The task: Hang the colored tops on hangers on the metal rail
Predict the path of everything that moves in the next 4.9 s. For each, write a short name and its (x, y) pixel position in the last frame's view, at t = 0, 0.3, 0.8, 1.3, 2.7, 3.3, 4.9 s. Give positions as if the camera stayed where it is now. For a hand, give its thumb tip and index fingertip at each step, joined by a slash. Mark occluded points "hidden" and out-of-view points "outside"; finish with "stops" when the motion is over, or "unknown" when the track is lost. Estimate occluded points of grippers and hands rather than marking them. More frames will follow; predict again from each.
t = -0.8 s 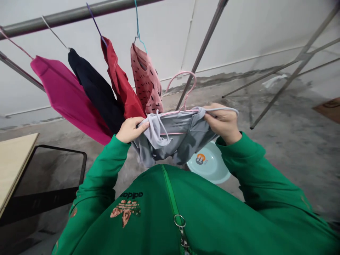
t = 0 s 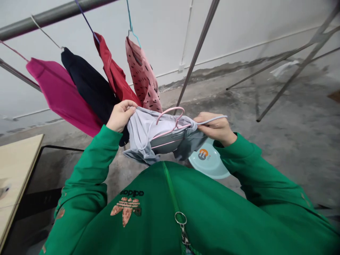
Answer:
light grey top: (165, 136) (168, 143) (168, 135) (158, 124) (150, 120) (148, 128) (241, 128)
pink hanger: (174, 127) (176, 122) (173, 111) (164, 97) (143, 94) (147, 101) hidden
left hand: (139, 112)/(139, 110) (140, 123)/(136, 129) (131, 132)/(132, 134) (121, 125)/(123, 128) (105, 125)/(107, 124) (105, 126)/(107, 127) (177, 143)/(181, 139)
right hand: (193, 126)/(192, 129) (195, 122)/(193, 126) (193, 115)/(191, 116) (197, 104)/(202, 107) (209, 102)/(206, 103) (210, 107)/(206, 104) unknown

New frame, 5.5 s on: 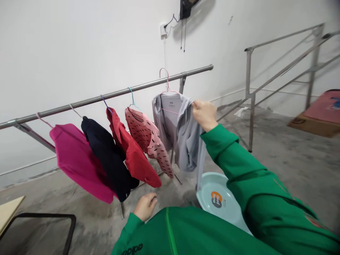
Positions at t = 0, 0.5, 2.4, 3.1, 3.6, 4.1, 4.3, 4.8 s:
light grey top: (180, 131) (168, 126) (169, 125) (169, 125) (169, 125) (169, 125) (169, 125) (166, 123)
pink top with black dashes: (150, 138) (150, 138) (150, 138) (150, 138) (150, 138) (150, 138) (142, 116) (145, 122)
red top: (134, 152) (134, 152) (134, 152) (134, 152) (128, 141) (141, 124) (143, 120) (144, 139)
navy top: (109, 159) (109, 159) (109, 159) (109, 159) (121, 148) (135, 135) (139, 130) (149, 133)
magenta top: (80, 161) (80, 161) (80, 161) (78, 160) (104, 147) (128, 134) (134, 130) (141, 132)
pink hanger: (168, 92) (162, 98) stops
purple hanger: (108, 108) (108, 108) (108, 108) (108, 108) (108, 108) (123, 102) (132, 100) (131, 101)
white hanger: (82, 118) (82, 118) (82, 118) (82, 118) (103, 110) (121, 104) (129, 101) (128, 103)
pink hanger: (52, 127) (52, 127) (52, 127) (54, 129) (90, 116) (120, 105) (127, 102) (125, 104)
right hand: (193, 105)/(192, 109) (180, 110)/(179, 113) unknown

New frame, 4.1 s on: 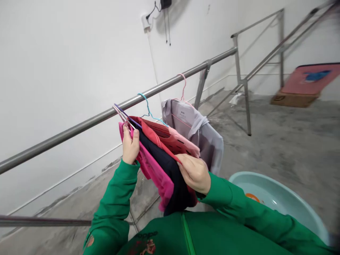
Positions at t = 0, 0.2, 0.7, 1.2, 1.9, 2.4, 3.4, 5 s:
light grey top: (198, 135) (198, 135) (189, 133) (211, 145) (304, 216) (288, 201) (283, 214) (299, 246)
pink top with black dashes: (178, 143) (181, 144) (187, 148) (187, 148) (187, 148) (187, 148) (187, 148) (201, 166)
red top: (162, 145) (161, 139) (146, 149) stops
navy top: (167, 170) (172, 165) (136, 164) stops
magenta top: (151, 170) (156, 160) (130, 166) stops
purple hanger: (129, 118) (142, 111) (146, 114) stops
white hanger: (126, 122) (138, 115) (134, 119) stops
pink hanger: (124, 123) (133, 115) (130, 121) stops
left hand: (136, 129)/(130, 120) (146, 122)/(139, 114) (179, 167)/(177, 148) (207, 159)/(203, 145) (258, 209)/(254, 207) (296, 178)/(276, 164) (244, 207)/(240, 205) (175, 173)/(172, 176)
right hand: (180, 164)/(170, 157) (186, 163)/(178, 156) (190, 136)/(184, 128) (240, 144)/(235, 140) outside/(322, 180) (275, 201)/(258, 184) (268, 187)/(279, 191) (162, 159)/(161, 144)

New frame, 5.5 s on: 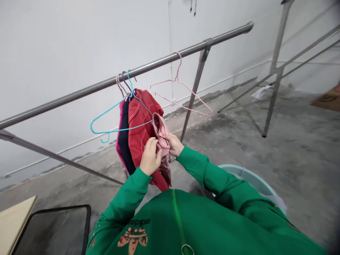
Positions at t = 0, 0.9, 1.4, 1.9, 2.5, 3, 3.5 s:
pink top with black dashes: (162, 140) (301, 161) (326, 171) (210, 192) stops
red top: (143, 127) (143, 127) (143, 127) (143, 127) (167, 126) (169, 122) (171, 122)
left hand: (160, 151)/(159, 139) (216, 169)/(213, 156) (185, 172)/(182, 171) (154, 134)/(154, 127) (162, 118)/(149, 111) (184, 126)/(185, 111) (172, 126)/(175, 121)
right hand: (160, 137)/(161, 135) (279, 176)/(276, 165) (311, 160)/(320, 156) (194, 157)/(192, 153) (172, 131)/(168, 127) (177, 135)/(178, 115) (180, 129)/(178, 131)

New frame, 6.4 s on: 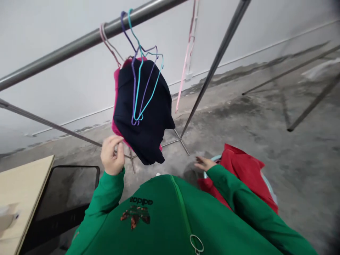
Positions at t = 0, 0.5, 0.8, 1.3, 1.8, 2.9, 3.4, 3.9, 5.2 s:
navy top: (144, 110) (148, 119) (152, 121) (133, 115) (156, 119) (216, 161) outside (245, 180) (195, 193)
magenta top: (116, 103) (116, 103) (116, 103) (116, 103) (116, 103) (116, 103) (116, 103) (116, 103) (114, 119)
white hanger: (124, 62) (124, 62) (124, 62) (124, 62) (125, 65) (120, 78) stops
left hand: (123, 142)/(124, 137) (141, 106)/(131, 98) (147, 100)/(144, 97) (148, 110)/(156, 106) (150, 113)/(156, 114) unknown
right hand: (186, 158)/(183, 150) (160, 127)/(158, 116) (172, 126)/(170, 110) (151, 132)/(167, 102) (179, 107)/(178, 100) (234, 155)/(235, 147) (330, 232)/(331, 214) (260, 165)/(272, 165) (124, 135)/(139, 113)

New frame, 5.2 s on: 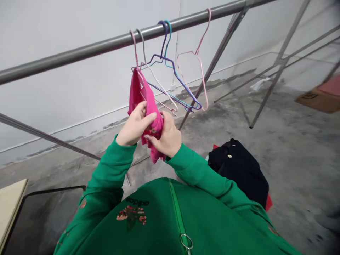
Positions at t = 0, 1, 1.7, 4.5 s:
magenta top: (146, 113) (168, 119) (170, 139) (225, 169)
pink hanger: (195, 57) (195, 57) (195, 57) (203, 59)
turquoise hanger: (165, 58) (165, 58) (165, 58) (200, 50)
purple hanger: (161, 59) (161, 59) (161, 59) (201, 48)
white hanger: (147, 66) (147, 66) (147, 66) (182, 55)
pink hanger: (138, 69) (134, 73) (129, 75) (177, 53)
left hand: (159, 112)/(157, 106) (151, 123)/(152, 124) (82, 121)/(114, 126) (197, 33)/(188, 38)
right hand: (147, 133)/(163, 109) (199, 91)/(197, 90) (178, 132)/(177, 130) (232, 173)/(232, 168)

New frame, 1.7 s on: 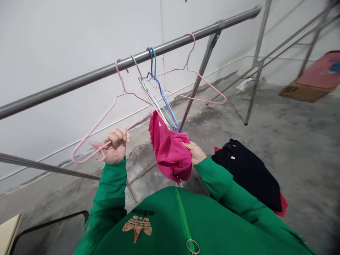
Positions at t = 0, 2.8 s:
magenta top: (171, 150) (233, 173)
turquoise hanger: (156, 78) (187, 66)
purple hanger: (151, 76) (187, 64)
white hanger: (142, 81) (172, 70)
pink hanger: (124, 96) (164, 70)
left hand: (81, 149)/(115, 148) (181, 52)/(174, 57)
right hand: (179, 143)/(177, 141) (240, 177)/(239, 172)

